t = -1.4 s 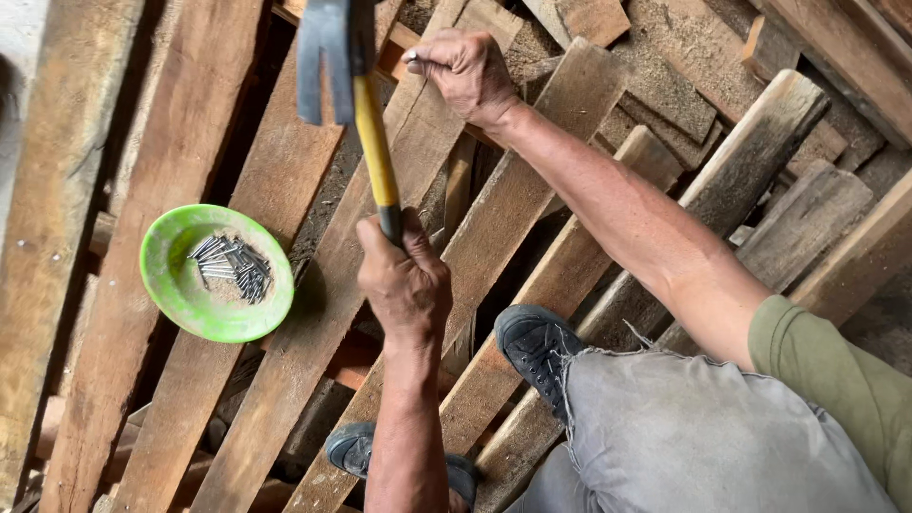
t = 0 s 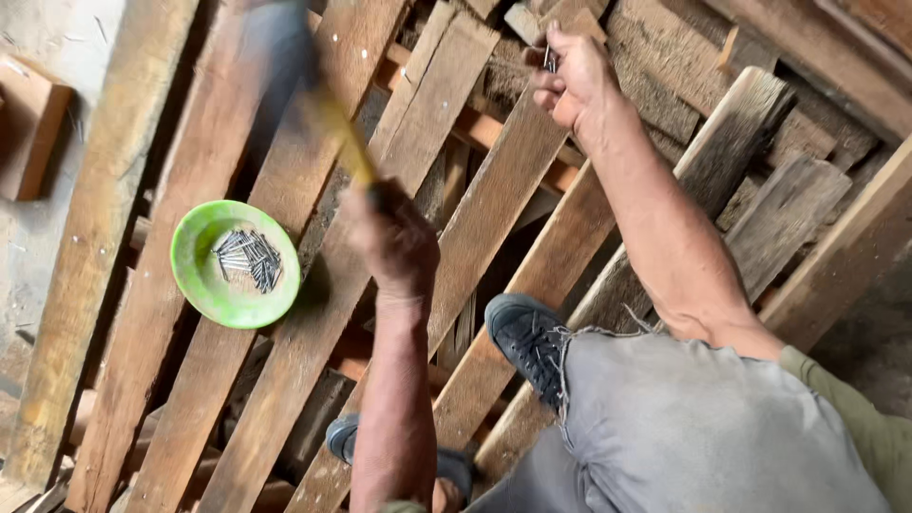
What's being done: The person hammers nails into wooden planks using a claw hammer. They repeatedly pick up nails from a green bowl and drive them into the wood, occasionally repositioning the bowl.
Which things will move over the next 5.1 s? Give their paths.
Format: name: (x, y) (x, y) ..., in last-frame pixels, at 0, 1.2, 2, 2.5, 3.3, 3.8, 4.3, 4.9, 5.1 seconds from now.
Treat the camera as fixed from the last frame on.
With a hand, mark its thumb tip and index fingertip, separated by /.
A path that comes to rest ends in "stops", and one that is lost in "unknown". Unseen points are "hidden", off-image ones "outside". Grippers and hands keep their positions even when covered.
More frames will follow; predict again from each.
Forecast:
claw hammer with yellow handle: (331, 121) (386, 105) (398, 146) (443, 167) (478, 184) (465, 176) (492, 176) (488, 205) (478, 192)
small bunch of steel nails: (550, 58) (548, 64) (537, 92) (528, 130) (571, 105) (606, 86) (611, 89) (585, 118) (571, 140)
left hand: (389, 183)/(388, 184) (401, 188)/(387, 210) (405, 207)/(394, 227) (447, 239)/(434, 257) (469, 245)/(453, 258) (464, 243)/(444, 258) (483, 240)/(460, 255) (473, 258)/(459, 259) (463, 244)/(441, 246)
right hand: (549, 32)/(534, 43) (549, 45)/(543, 52) (517, 91)/(516, 81) (508, 132)/(506, 127) (568, 90)/(565, 82) (605, 67)/(602, 35) (621, 66)/(610, 51) (599, 98)/(601, 107) (556, 139)/(554, 135)

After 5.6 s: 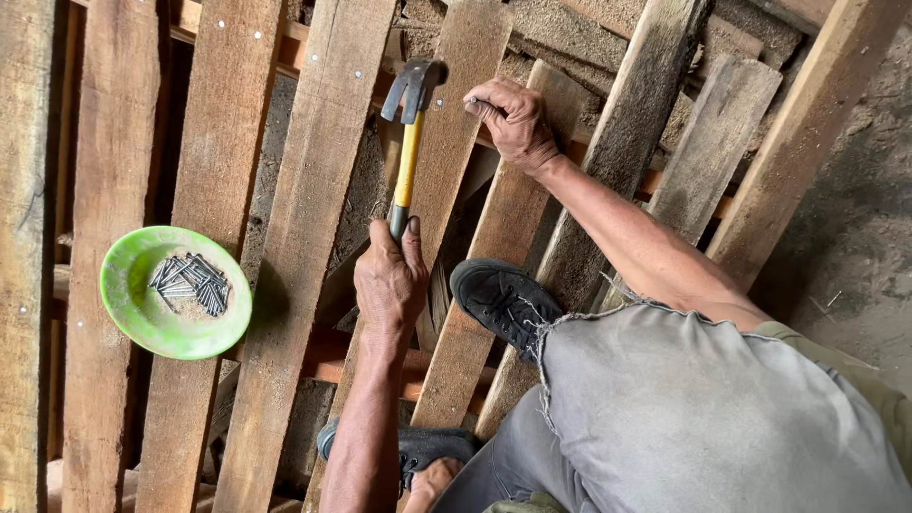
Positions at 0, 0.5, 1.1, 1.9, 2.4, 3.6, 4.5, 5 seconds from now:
claw hammer with yellow handle: (408, 157) (443, 169) (422, 159) (439, 163) (439, 163) (410, 220) (460, 195) (447, 152)
green bowl of nails: (175, 292) (175, 292) (175, 292) (175, 292) (175, 292) (163, 321) (335, 250) (330, 250)
small bunch of steel nails: (482, 105) (495, 108) (509, 82) (539, 48) (538, 29) hidden hidden hidden
left hand: (414, 224)/(394, 245) (436, 235)/(418, 254) (417, 223)/(400, 240) (435, 221)/(416, 235) (429, 227)/(417, 239) (421, 240)/(401, 243) (474, 216)/(452, 230) (460, 177)/(448, 193)
right hand: (464, 104)/(465, 103) (477, 93)/(486, 115) (510, 67)/(507, 56) (541, 36)/(537, 15) (540, 12)/outside (155, 271)/(181, 264) (376, 227)/(382, 219) unknown

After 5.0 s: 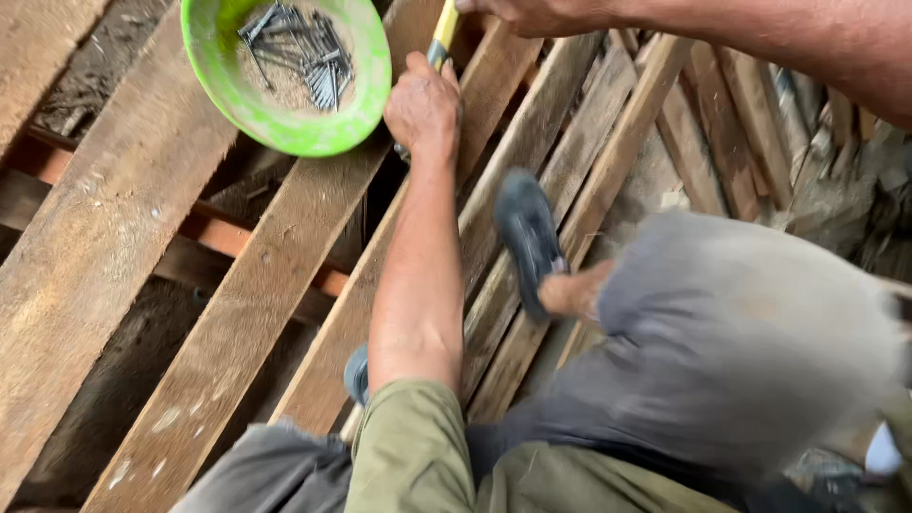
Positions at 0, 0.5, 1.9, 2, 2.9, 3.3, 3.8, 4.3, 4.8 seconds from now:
claw hammer with yellow handle: (446, 29) (456, 48) (524, 77) (511, 98) (511, 96) (518, 76) (528, 67) (509, 98) (518, 76)
green bowl of nails: (293, 66) (290, 61) (364, 93) stops
small bunch of steel nails: hidden hidden hidden hidden (432, 60) (389, 81) (411, 88) (462, 34) (391, 86)
left hand: (448, 62)/(425, 77) (453, 84)/(429, 91) (508, 124)/(484, 130) (508, 124)/(486, 129) (505, 123)/(484, 128) (498, 129)/(491, 139) (504, 119)/(482, 122) (506, 121)/(484, 124) (493, 129)/(497, 146)

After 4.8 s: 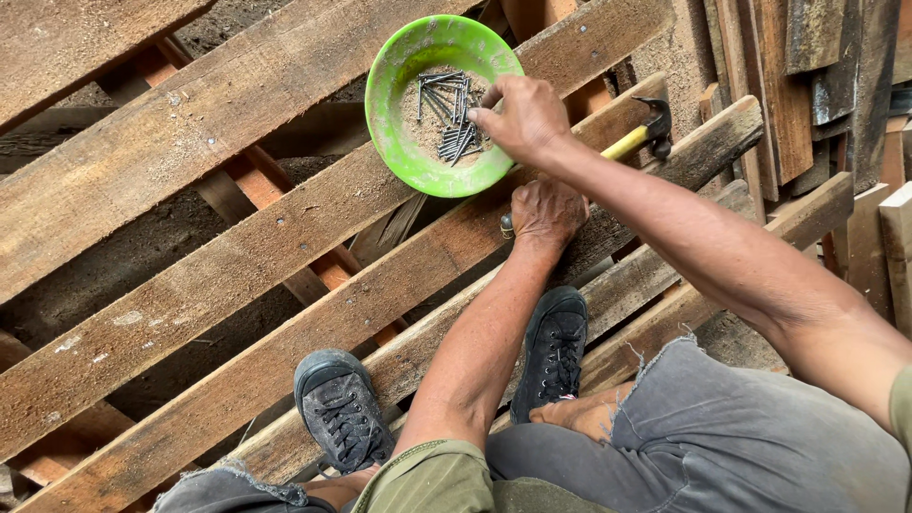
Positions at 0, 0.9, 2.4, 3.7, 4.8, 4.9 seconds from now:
claw hammer with yellow handle: (616, 150) (612, 154) (593, 181) (626, 161) (619, 167) (604, 153)
small bunch of steel nails: (476, 111) (461, 119) hidden (644, 143) (707, 168) (715, 165)
left hand: (571, 192)/(568, 210) (577, 183)/(566, 162) (568, 220)/(533, 228) (605, 223)/(586, 209) (604, 220)/(581, 222) (572, 211)/(554, 212)
right hand: (468, 112)/(484, 114) (455, 124)/(468, 128) (832, 114)/(855, 128) (637, 123)/(634, 123) (719, 145)/(713, 148) (726, 143)/(718, 147)

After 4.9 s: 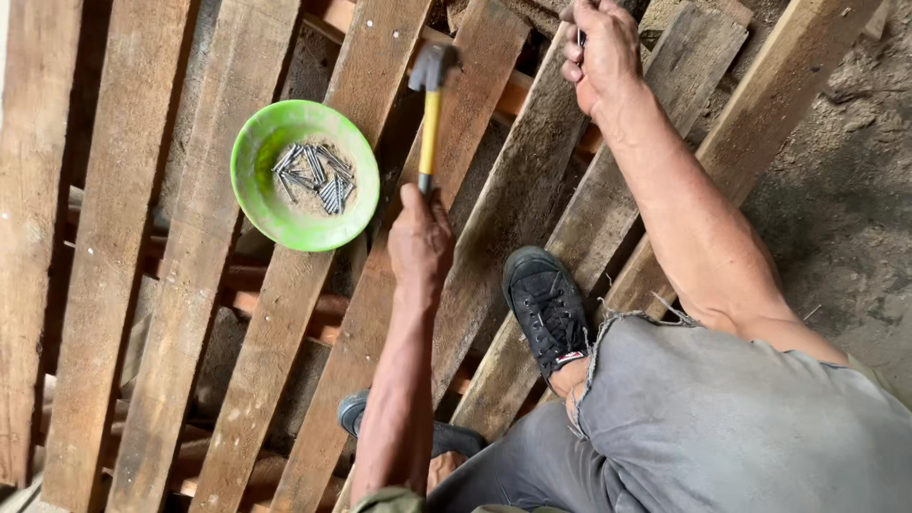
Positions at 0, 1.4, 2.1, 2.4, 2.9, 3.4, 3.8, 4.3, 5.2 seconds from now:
claw hammer with yellow handle: (429, 128) (433, 134) (457, 135) (466, 135) (454, 181) (455, 153) (439, 142) (474, 138) (471, 136)
small bunch of steel nails: (581, 38) (527, 69) (502, 86) (503, 80) (599, 70) (596, 64) (599, 78) (575, 86) (573, 115)
left hand: (433, 199)/(422, 208) (435, 202)/(419, 215) (455, 207)/(444, 220) (470, 210)/(454, 214) (451, 227)/(430, 201) (467, 212)/(450, 213) (458, 202)/(441, 204) (473, 200)/(454, 217) (469, 208)/(451, 220)
right hand: (575, 8)/(568, 20) (504, 62)/(497, 58) (484, 82)/(482, 72) (501, 79)/(494, 82) (595, 53)/(593, 40) (590, 50)/(588, 40) (595, 55)/(594, 40) (582, 59)/(575, 73) (544, 99)/(545, 97)

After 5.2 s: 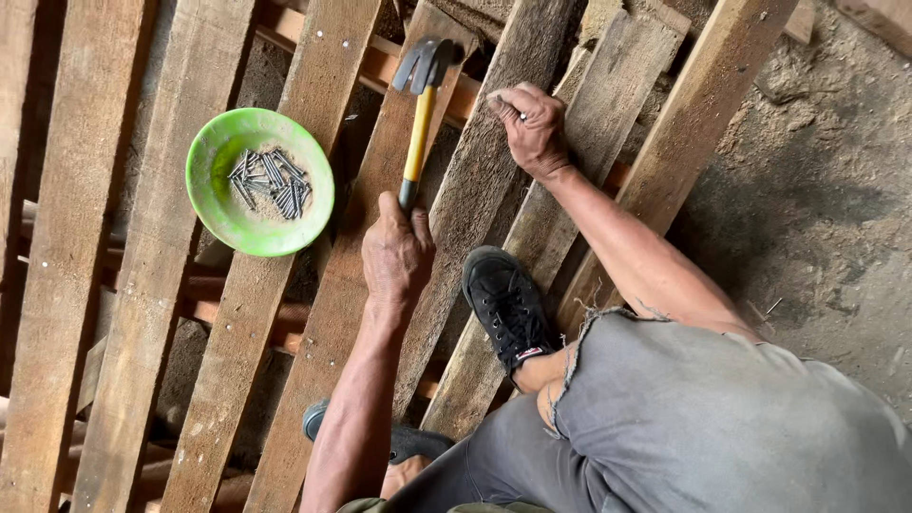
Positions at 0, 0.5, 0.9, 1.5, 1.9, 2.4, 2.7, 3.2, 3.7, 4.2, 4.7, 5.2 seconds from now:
claw hammer with yellow handle: (418, 135) (463, 156) (475, 166) (434, 143) (458, 144) (469, 143) (459, 154) (434, 160) (469, 153) (498, 172) (486, 174) (477, 155)
small bunch of steel nails: (519, 114) (518, 120) (537, 106) (568, 88) (578, 71) (589, 51) (597, 37) (541, 103) (526, 111) hidden hidden hidden
left hand: (419, 204)/(403, 217) (450, 215)/(431, 231) (453, 218)/(438, 232) (433, 206)/(414, 222) (443, 211)/(425, 219) (457, 208)/(435, 222) (443, 218)/(427, 221) (435, 218)/(424, 237) (453, 215)/(436, 230) (477, 224)/(453, 234) (467, 225)/(446, 233) (456, 216)/(438, 227)
right hand: (490, 100)/(490, 98) (494, 99)/(490, 105) (521, 100)/(522, 110) (567, 69)/(558, 53) (578, 47)/(570, 47) (656, 11)/(586, 27) (599, 19)/(609, 26) (534, 102)/(536, 115) (518, 109)/(519, 112) (548, 109)/(553, 134) (618, 82)/(599, 91) (625, 77)/(603, 87)

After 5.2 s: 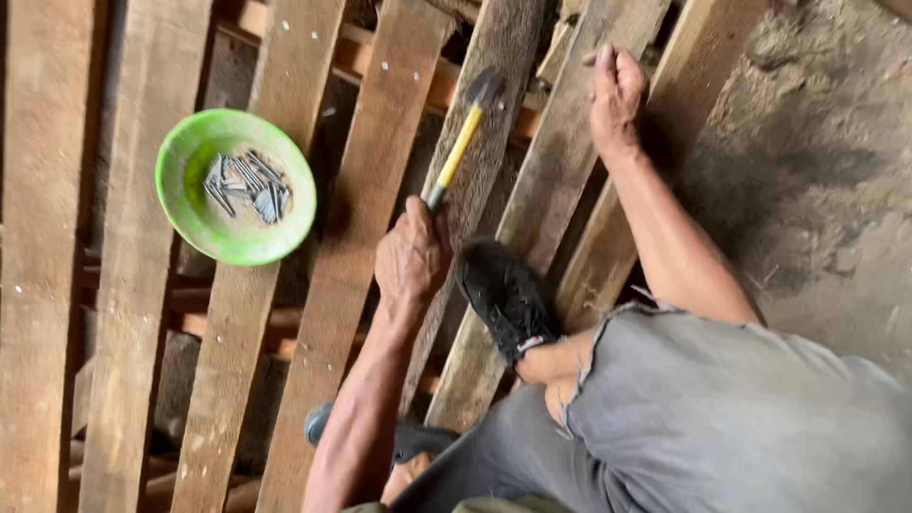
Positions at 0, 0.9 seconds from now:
claw hammer with yellow handle: (460, 145) (374, 128)
left hand: (443, 211)/(425, 224) (388, 186)/(387, 200)
right hand: (609, 52)/(587, 65) (629, 106)/(634, 123)

